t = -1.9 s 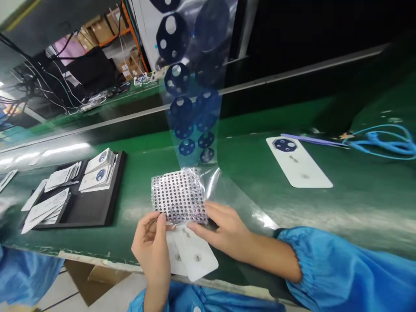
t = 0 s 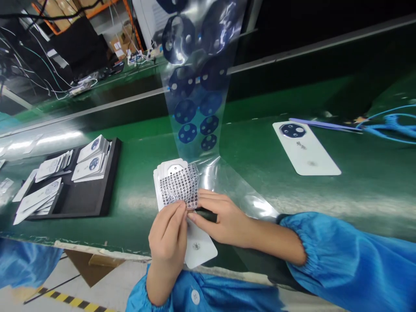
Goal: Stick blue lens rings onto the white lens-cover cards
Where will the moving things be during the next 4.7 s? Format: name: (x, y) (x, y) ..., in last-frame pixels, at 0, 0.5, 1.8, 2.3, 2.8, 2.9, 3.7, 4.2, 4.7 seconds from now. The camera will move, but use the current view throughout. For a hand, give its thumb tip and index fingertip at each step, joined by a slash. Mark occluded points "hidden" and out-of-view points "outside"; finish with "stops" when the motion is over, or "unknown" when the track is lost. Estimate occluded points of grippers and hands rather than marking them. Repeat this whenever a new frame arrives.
sheet of small black dot stickers: (179, 187) (178, 189) (183, 190) (178, 192) (177, 193) (180, 194) (167, 193) stops
left hand: (182, 216)/(187, 207) (186, 222)/(190, 213) (187, 216)/(193, 215) (179, 212)/(185, 211) (184, 216)/(189, 212) (182, 216)/(180, 202) (158, 212)/(141, 202) (152, 219)/(160, 224) (156, 220)/(160, 224)
right hand: (190, 211)/(197, 222) (192, 213)/(197, 226) (194, 214)/(193, 224) (197, 211)/(195, 221) (194, 210)/(192, 217) (197, 206)/(196, 213) (184, 211)/(182, 210) (186, 202)/(185, 200) (187, 201)/(187, 196)

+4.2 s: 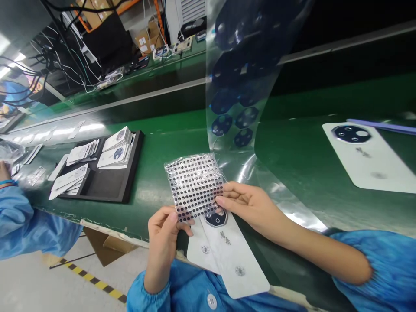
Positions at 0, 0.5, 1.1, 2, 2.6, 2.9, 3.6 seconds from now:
sheet of small black dot stickers: (194, 185) (195, 185) (184, 196) (207, 178) (201, 203) (184, 205) (160, 208)
clear backing film: hidden hidden hidden hidden (222, 211) (221, 213) (208, 214)
left hand: (177, 212)/(183, 218) (180, 213)/(182, 218) (208, 215)/(208, 213) (213, 214)/(220, 215) (177, 213)/(186, 211) (159, 214)/(167, 211) (157, 208)/(150, 199)
right hand: (214, 199)/(212, 197) (215, 198)/(214, 194) (226, 218)/(224, 217) (231, 213)/(229, 220) (240, 217)/(240, 219) (236, 217)/(237, 222) (241, 213)/(246, 218)

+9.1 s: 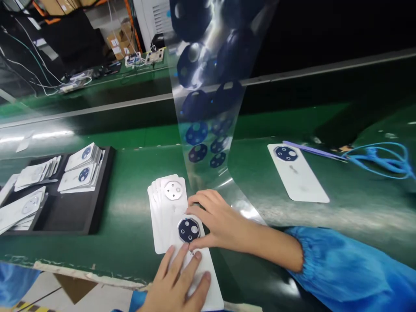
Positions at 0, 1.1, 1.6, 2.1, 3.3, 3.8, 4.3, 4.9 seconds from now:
clear strip of blue lens rings: (208, 95) (208, 95) (219, 111) (229, 167) hidden (190, 118) (190, 118) (192, 107)
blue lens ring: hidden hidden (242, 223) outside hidden hidden hidden (229, 227)
thin metal tool: hidden hidden hidden hidden (142, 292) (206, 253) (232, 256) hidden
left hand: (194, 293)/(219, 282) (159, 225)/(149, 192) (201, 241)/(164, 179) outside/(189, 263) outside (196, 255)/(188, 255) (236, 276)/(221, 254) (224, 246)/(214, 217)
right hand: (189, 249)/(188, 217) (215, 166)/(238, 129) (248, 233)/(250, 247) outside unknown

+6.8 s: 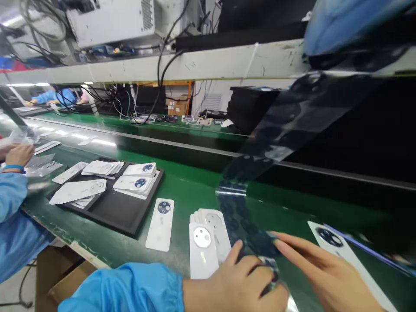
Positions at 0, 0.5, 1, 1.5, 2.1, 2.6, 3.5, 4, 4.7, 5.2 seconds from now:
clear strip of blue lens rings: (263, 147) (244, 174) stops
blue lens ring: hidden (213, 231) (210, 236) (210, 239) (211, 240) (210, 240) (210, 239) (210, 239) (209, 239) (206, 241)
left hand: outside/(271, 287) (230, 308)/(232, 288) (229, 310)/(232, 291) outside/(235, 296) outside/(237, 295) outside/(236, 297) outside/(237, 298) outside/(236, 297) outside/(233, 295) outside/(235, 294)
right hand: (266, 239)/(263, 233) (216, 227)/(216, 232) (216, 230)/(217, 224) (214, 231)/(218, 227) (215, 232)/(219, 231) (217, 234)/(219, 233) (219, 235)/(220, 235) (219, 236)/(223, 236) (218, 228)/(217, 232) (209, 242)/(208, 230)

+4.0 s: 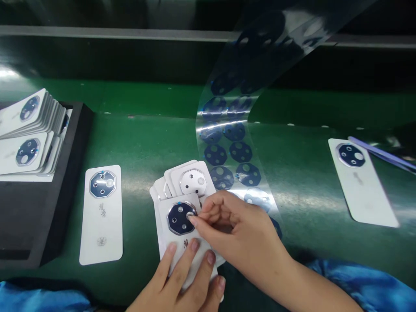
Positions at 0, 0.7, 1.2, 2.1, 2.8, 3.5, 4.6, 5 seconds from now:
white lens-cover card: (186, 242) (186, 242) (186, 242) (95, 236) (90, 218) stops
blue lens ring: (182, 218) (181, 217) (177, 214) (90, 184) stops
blue lens ring: hidden hidden hidden hidden hidden (239, 243) (218, 228) (182, 212)
left hand: (208, 295)/(220, 278) (205, 303)/(216, 279) outside/(221, 287) outside/(232, 301) (203, 310)/(221, 293) (214, 297)/(208, 253) (207, 306)/(219, 269) (196, 280)/(204, 256)
right hand: (196, 215)/(203, 219) (194, 204)/(192, 207) (181, 224)/(178, 204) (64, 207)/(72, 170) (247, 220)/(234, 196) (235, 252)/(233, 228) (234, 231)/(228, 210) (188, 208)/(193, 209)

